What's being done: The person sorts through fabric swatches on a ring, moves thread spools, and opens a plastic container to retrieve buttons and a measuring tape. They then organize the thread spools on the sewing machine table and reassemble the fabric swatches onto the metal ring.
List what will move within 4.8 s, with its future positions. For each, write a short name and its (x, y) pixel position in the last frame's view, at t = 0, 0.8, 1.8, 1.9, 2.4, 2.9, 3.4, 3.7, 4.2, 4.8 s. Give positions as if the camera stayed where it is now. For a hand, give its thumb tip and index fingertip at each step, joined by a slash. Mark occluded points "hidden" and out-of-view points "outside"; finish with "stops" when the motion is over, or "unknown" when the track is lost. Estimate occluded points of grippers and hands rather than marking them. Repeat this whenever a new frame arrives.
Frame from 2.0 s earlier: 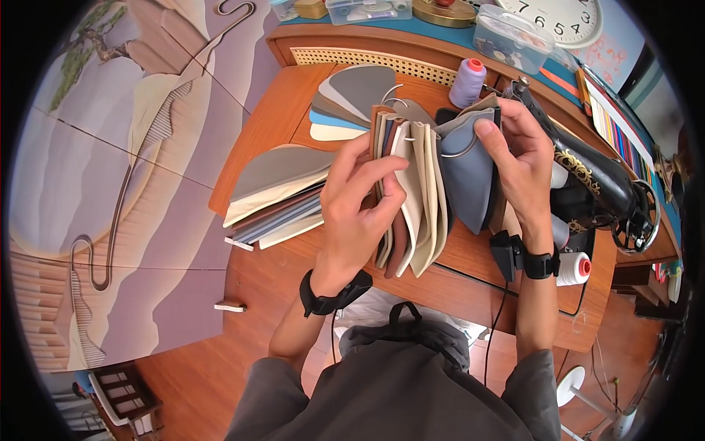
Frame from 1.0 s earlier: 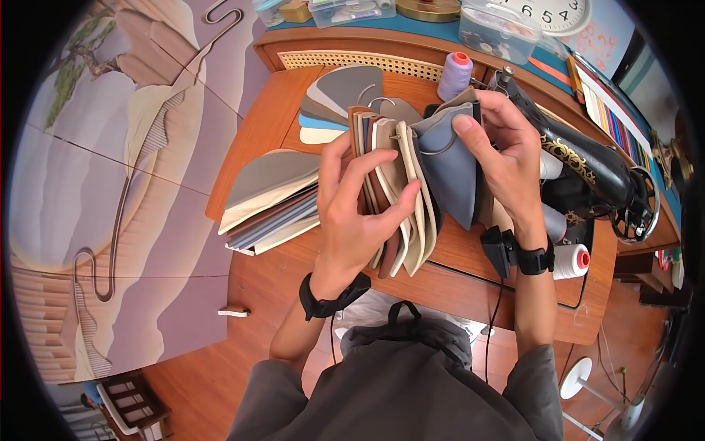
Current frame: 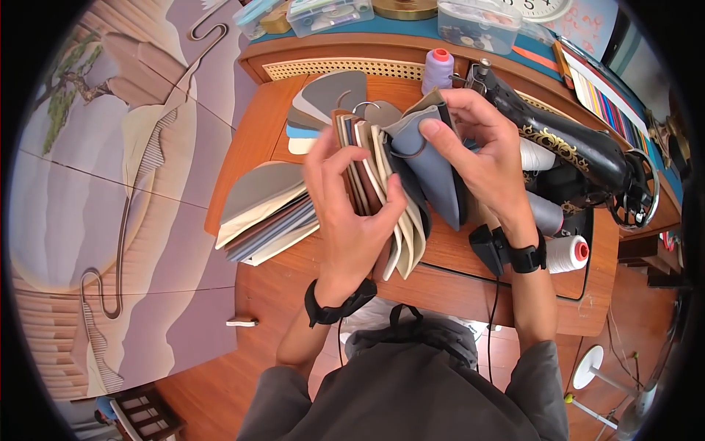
ring of brown, beige and blue swatches with tan cover: (402, 182) (416, 189) (436, 197) (434, 198) (423, 200) (420, 201) (424, 202) (422, 201) (420, 204) (419, 207)
left hand: (392, 180)/(366, 148) (403, 162)/(397, 150) (416, 171)/(420, 155) (413, 174)/(420, 157) (397, 187)/(420, 159) (395, 182)/(418, 160) (408, 176)/(422, 159) (401, 180)/(409, 165) (406, 181)/(421, 167) (402, 184)/(414, 167)
right hand: (420, 128)/(424, 102) (414, 148)/(415, 106) (455, 153)/(445, 119) (459, 155)/(446, 124) (451, 164)/(445, 124) (444, 165)/(433, 139) (440, 167)/(447, 116) (437, 162)/(443, 113) (447, 159)/(448, 111) (441, 187)/(439, 157)

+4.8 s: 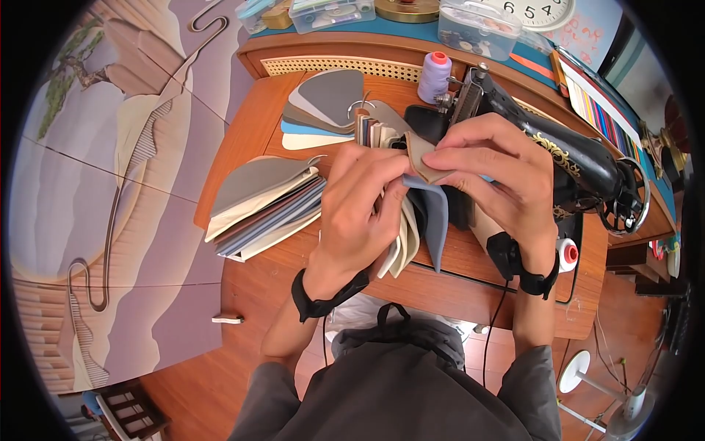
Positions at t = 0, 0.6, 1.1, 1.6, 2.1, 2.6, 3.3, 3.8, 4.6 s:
ring of brown, beige and blue swatches with tan cover: (414, 203) (421, 199) (417, 203) (418, 202) (418, 205) (408, 193) (392, 184) (392, 172) (403, 187)
left hand: (397, 179)/(411, 163) (411, 181)/(412, 161) (404, 185)/(406, 164) (401, 187)/(403, 164) (410, 186)/(397, 163) (391, 178)/(323, 133) (372, 182)/(323, 146) (402, 186)/(288, 110) (392, 174)/(297, 122)
right hand: (436, 183)/(436, 154) (445, 154)/(459, 105) (426, 197)/(434, 149) (444, 161)/(441, 107) (457, 178)/(434, 161) (432, 163)/(428, 123) (406, 166)/(440, 148) (426, 151)/(449, 134) (418, 181)/(428, 154)

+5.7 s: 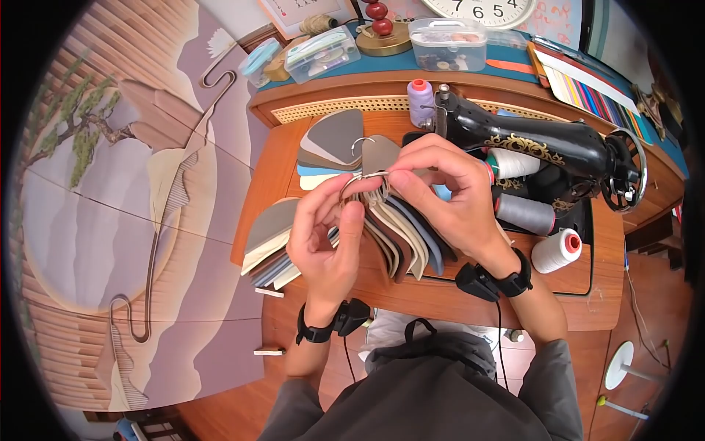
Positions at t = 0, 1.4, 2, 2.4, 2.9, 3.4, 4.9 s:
ring of brown, beige and blue swatches with tan cover: (391, 223) (387, 219) (382, 218) (399, 198) (393, 231) (407, 217) (403, 221)
left hand: (350, 204)/(345, 169) (349, 199)/(327, 172) (337, 191)/(335, 157) (337, 218)/(342, 190) (348, 229)/(383, 225) (374, 242)/(361, 212) (383, 238)/(371, 213)
right hand: (392, 181)/(390, 171) (385, 232)/(373, 177) (362, 246)/(371, 170) (386, 201)/(406, 125) (401, 173)/(404, 150) (400, 193)/(411, 155) (398, 197)/(405, 157)

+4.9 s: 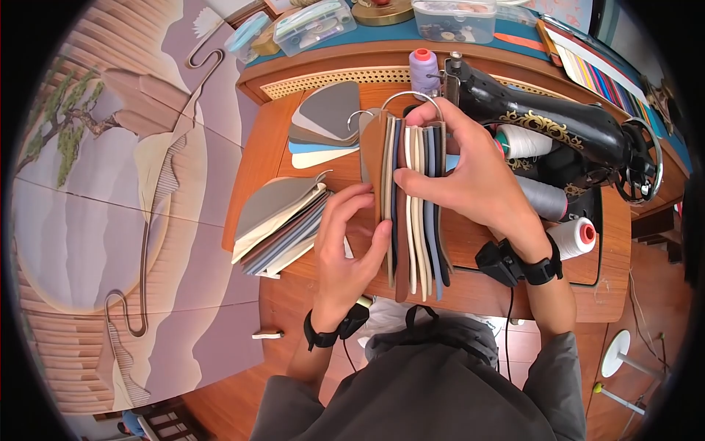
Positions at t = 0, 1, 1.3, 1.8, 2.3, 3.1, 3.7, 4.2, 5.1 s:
ring of brown, beige and blue swatches with tan cover: (410, 205) (405, 206) (408, 207) (409, 204) (413, 203) (405, 201) (411, 201) (376, 200) (323, 160)
left hand: (386, 224)/(372, 195) (373, 221)/(378, 206) (389, 230)/(382, 210) (388, 228)/(379, 201) (392, 230)/(387, 204) (391, 230)/(380, 203) (413, 228)/(377, 190) (377, 218)/(338, 166) (271, 138)/(291, 131)
right hand: (404, 178)/(412, 130) (408, 174)/(415, 128) (408, 174)/(413, 129) (407, 174)/(415, 130) (406, 179)/(412, 132) (394, 175)/(405, 129) (391, 178)/(404, 130) (388, 156)/(385, 117) (370, 169)/(374, 149)

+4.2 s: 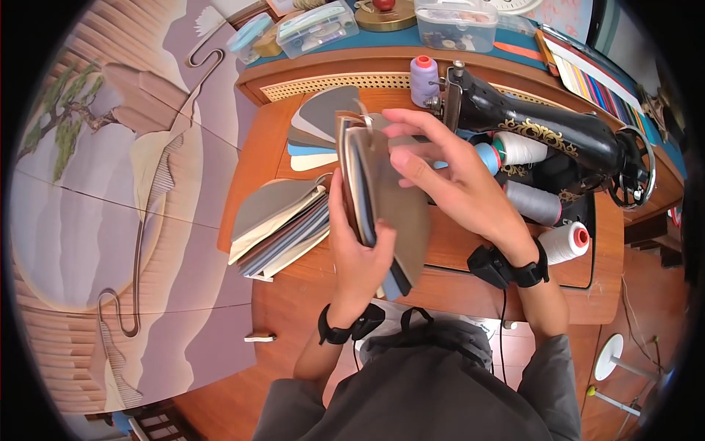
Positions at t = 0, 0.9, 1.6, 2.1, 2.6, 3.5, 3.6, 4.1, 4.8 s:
ring of brown, beige and blue swatches with tan cover: (383, 201) (333, 160) (387, 126) (312, 110) stops
ring of gray, cream and blue swatches: (280, 227) (280, 227) (280, 227) (292, 222) (285, 222) (344, 209) (349, 207) (357, 204) (357, 207)
left hand: (378, 220)/(341, 168) (274, 138)/(294, 132) (334, 206)/(315, 170) (320, 177)/(325, 178) (316, 182)/(322, 184) (351, 225)/(324, 193) (344, 206)/(326, 177) (332, 196)/(314, 168) (346, 214)/(333, 173)
right hand: (394, 159)/(389, 121) (374, 172)/(375, 153) (389, 184)/(401, 162) (353, 195)/(353, 202) (337, 193)/(341, 195) (345, 124)/(348, 130) (361, 110)/(360, 123) (362, 104)/(353, 122) (361, 110)/(353, 126)

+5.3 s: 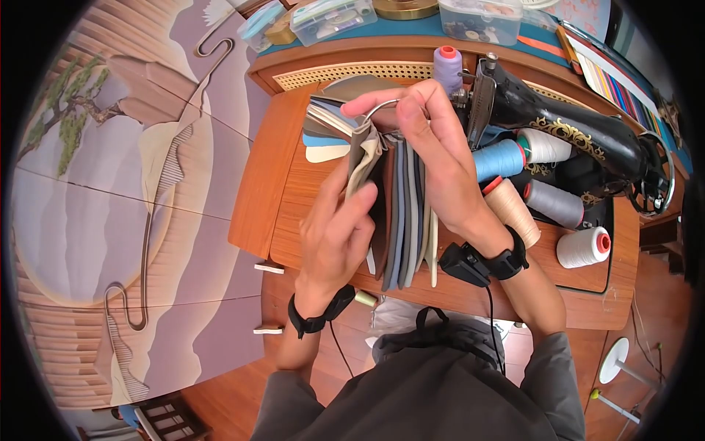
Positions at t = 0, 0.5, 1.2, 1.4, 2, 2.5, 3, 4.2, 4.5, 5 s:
ring of brown, beige and blue swatches with tan cover: (337, 104) (337, 104) (337, 104) (337, 104) (337, 104) (337, 104) (337, 104) (340, 108) (352, 83) (283, 111)
ring of gray, cream and blue swatches: (394, 204) (395, 202) (397, 200) (393, 199) (383, 192) (370, 191) (306, 196) (288, 188) (291, 193) (291, 193)
left hand: (361, 203)/(370, 176) (377, 209)/(373, 172) (383, 208)/(384, 185) (382, 209)/(390, 190) (412, 215)/(396, 186) (432, 219)/(326, 161) (266, 181)/(260, 163) (266, 181)/(255, 160) (258, 176)/(249, 154) (273, 119)/(280, 116)
right hand: (406, 96)/(392, 108) (405, 94)/(388, 108) (407, 93)/(390, 111) (404, 94)/(386, 109) (414, 87)/(365, 102) (404, 90)/(346, 112) (412, 97)/(387, 72) (372, 117)/(369, 86) (386, 86)/(384, 58) (321, 171)/(299, 124)

